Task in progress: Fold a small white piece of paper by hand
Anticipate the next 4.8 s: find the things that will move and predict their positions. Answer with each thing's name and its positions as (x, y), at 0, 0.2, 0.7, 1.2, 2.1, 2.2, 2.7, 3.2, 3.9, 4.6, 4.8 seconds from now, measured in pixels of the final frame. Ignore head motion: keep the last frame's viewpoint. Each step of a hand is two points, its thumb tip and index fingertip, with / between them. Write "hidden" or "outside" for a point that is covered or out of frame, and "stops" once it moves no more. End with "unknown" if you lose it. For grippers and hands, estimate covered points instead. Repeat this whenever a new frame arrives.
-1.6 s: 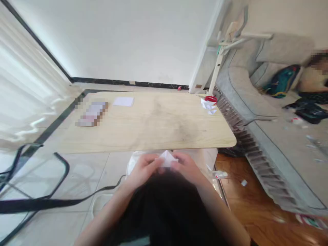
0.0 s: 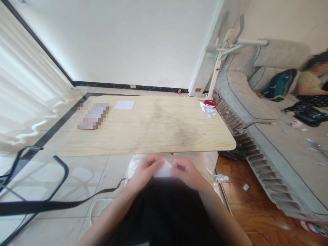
small folded white paper: (165, 169) (166, 171) (166, 170) (166, 165) (170, 162) (170, 162) (170, 160) (168, 158) (168, 159) (167, 157) (169, 155)
right hand: (169, 169)/(175, 177) (169, 170)/(176, 176) (169, 169)/(176, 176) (171, 165)/(177, 173) (169, 166)/(171, 168) (168, 165)/(172, 168) (169, 162)/(172, 166) (174, 157)/(175, 159) (175, 157)/(178, 163) (174, 158)/(175, 162) (169, 160)/(169, 160)

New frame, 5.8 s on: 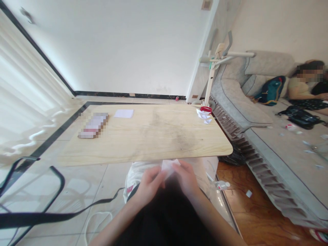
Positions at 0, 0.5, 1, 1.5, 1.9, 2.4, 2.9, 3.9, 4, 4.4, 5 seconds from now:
small folded white paper: (169, 167) (168, 165) (173, 163) (170, 166) (167, 162) (166, 167) (165, 175) (165, 166) stops
left hand: (166, 170)/(164, 186) (165, 168)/(163, 184) (162, 168)/(160, 164) (172, 179)/(169, 162) (163, 169)/(165, 161) (164, 168)/(164, 168) (165, 172)/(168, 183) (164, 168)/(168, 175) (164, 167)/(167, 176) (163, 165)/(166, 177) (167, 170)/(167, 176)
right hand: (171, 164)/(170, 171) (173, 162)/(171, 169) (173, 162)/(173, 162) (171, 169)/(171, 168) (169, 169)/(165, 167) (169, 174)/(167, 167) (167, 181)/(166, 176) (169, 167)/(167, 167) (169, 167)/(167, 171) stops

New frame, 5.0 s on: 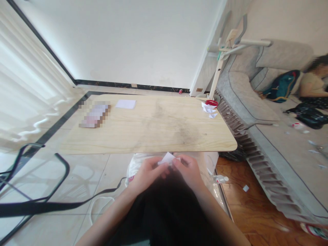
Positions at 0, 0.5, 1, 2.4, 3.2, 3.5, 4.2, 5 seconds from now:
left hand: (169, 163)/(169, 169) (168, 161)/(169, 171) (168, 161)/(168, 171) (167, 157)/(167, 168) (164, 157)/(167, 168) (166, 158)/(169, 169) (165, 157)/(166, 170) (164, 156)/(166, 167)

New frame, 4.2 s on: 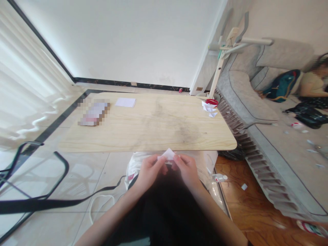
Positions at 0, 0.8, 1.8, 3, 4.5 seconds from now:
left hand: (165, 156)/(166, 169) (164, 155)/(167, 166) (164, 156)/(163, 171) (162, 155)/(165, 166) (162, 160)/(161, 175)

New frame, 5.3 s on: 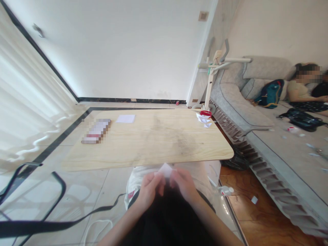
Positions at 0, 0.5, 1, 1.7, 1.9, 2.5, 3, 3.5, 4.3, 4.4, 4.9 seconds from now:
left hand: (162, 170)/(164, 190) (162, 172)/(162, 190) (165, 174)/(165, 183) (165, 172)/(165, 181) (165, 173)/(164, 185) (160, 170)/(160, 181) (159, 167)/(159, 178) (163, 168)/(163, 175) (166, 172)/(167, 174) (165, 171)/(166, 174) (162, 169)/(164, 175)
right hand: (171, 170)/(172, 185) (171, 171)/(172, 188) (168, 176)/(168, 178) (168, 174)/(168, 176) (168, 174)/(170, 178) (169, 171)/(172, 176) (173, 167)/(176, 178) (171, 168)/(173, 178) (167, 176)/(170, 181) (166, 175)/(168, 180) (166, 172)/(169, 177)

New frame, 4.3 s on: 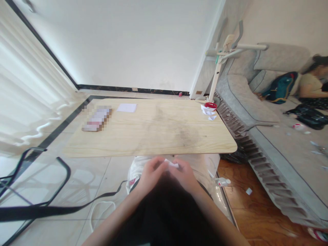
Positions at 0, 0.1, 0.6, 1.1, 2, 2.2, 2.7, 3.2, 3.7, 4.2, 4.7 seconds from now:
left hand: (168, 162)/(169, 165) (167, 161)/(167, 164) (164, 159)/(165, 165) (168, 162)/(169, 171) (167, 164)/(165, 174) (165, 162)/(163, 172) (163, 162)/(160, 173) (168, 168)/(168, 159) (168, 168)/(168, 157) (167, 168)/(168, 157) (165, 170)/(168, 158)
right hand: (168, 166)/(171, 172) (167, 166)/(169, 170) (168, 163)/(170, 168) (171, 162)/(171, 168) (176, 158)/(172, 170) (178, 156)/(172, 167) (178, 157)/(175, 170) (179, 158)/(176, 169) (175, 163)/(179, 176) (174, 164)/(180, 176) (170, 168)/(172, 171)

